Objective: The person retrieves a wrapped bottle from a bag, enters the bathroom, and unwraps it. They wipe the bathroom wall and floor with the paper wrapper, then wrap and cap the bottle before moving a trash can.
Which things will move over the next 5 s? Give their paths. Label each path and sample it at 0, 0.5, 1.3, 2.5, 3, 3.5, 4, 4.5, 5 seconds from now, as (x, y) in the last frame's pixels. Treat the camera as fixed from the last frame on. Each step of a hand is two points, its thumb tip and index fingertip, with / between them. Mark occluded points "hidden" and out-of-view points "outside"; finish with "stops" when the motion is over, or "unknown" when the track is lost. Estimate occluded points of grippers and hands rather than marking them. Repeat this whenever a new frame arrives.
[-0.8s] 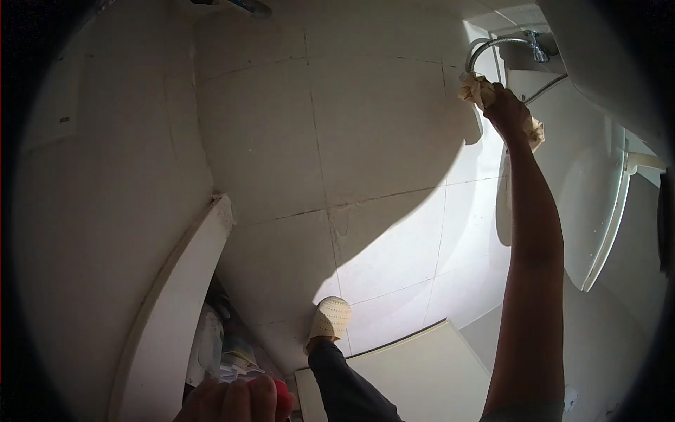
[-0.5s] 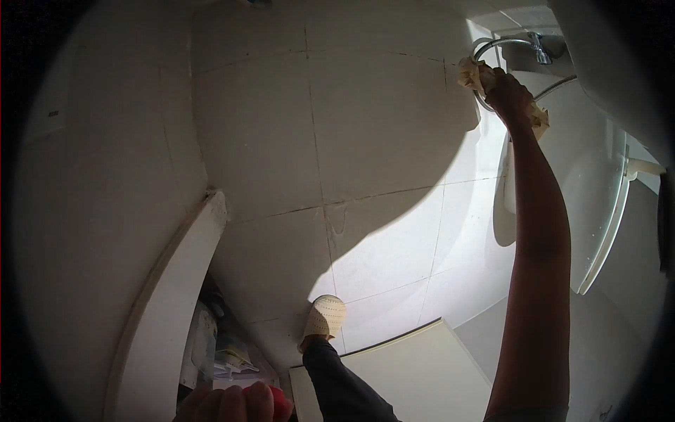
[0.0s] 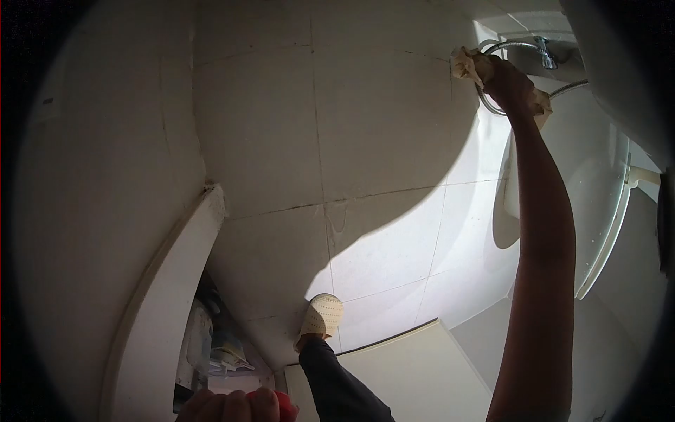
white bottle wrapped in brown paper: (494, 82) (491, 71) (541, 101) (380, 130) (334, 327) outside outside (221, 270) (214, 277)
red bottle cap: (285, 406) (288, 411) (261, 381) (270, 368) (263, 421) hidden outside (211, 393) (198, 324)
left hand: (284, 409)/(264, 392) (288, 414)/(267, 397) (260, 387)/(240, 366) (267, 376)/(264, 360) outside/(263, 417) unknown
right hand: (490, 74)/(490, 61) (484, 77)/(485, 50) (536, 96)/(540, 89) (355, 94)/(391, 65) (307, 328)/(355, 301) outside (239, 415)/(268, 419) (202, 271)/(213, 251) (197, 281)/(215, 260)

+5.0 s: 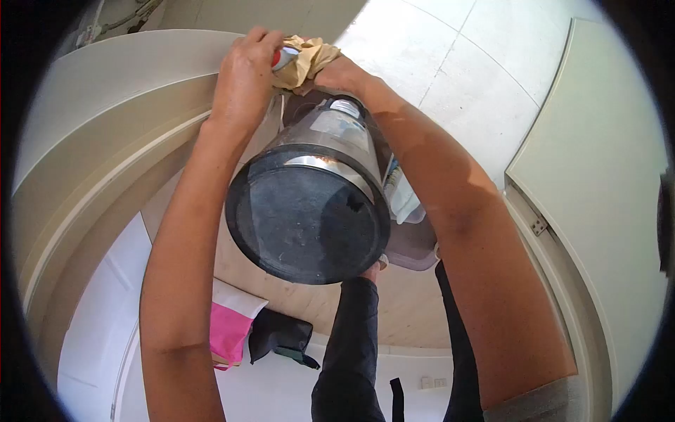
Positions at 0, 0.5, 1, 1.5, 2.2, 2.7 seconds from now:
steel trash can with black lid: (313, 195) (313, 195) (328, 248) (553, 80) outside outside
clear plastic container with supplies: (404, 196) (404, 196) (404, 196) (404, 196) (404, 196) (424, 173)
left hand: (269, 64)/(276, 40) (219, 196)/(206, 180) (264, 322)/(277, 303) (615, 67)/outside outside (313, 9)/outside
right hand: (297, 84)/(290, 51) (348, 195)/(359, 141) (355, 344)/(390, 205) unknown

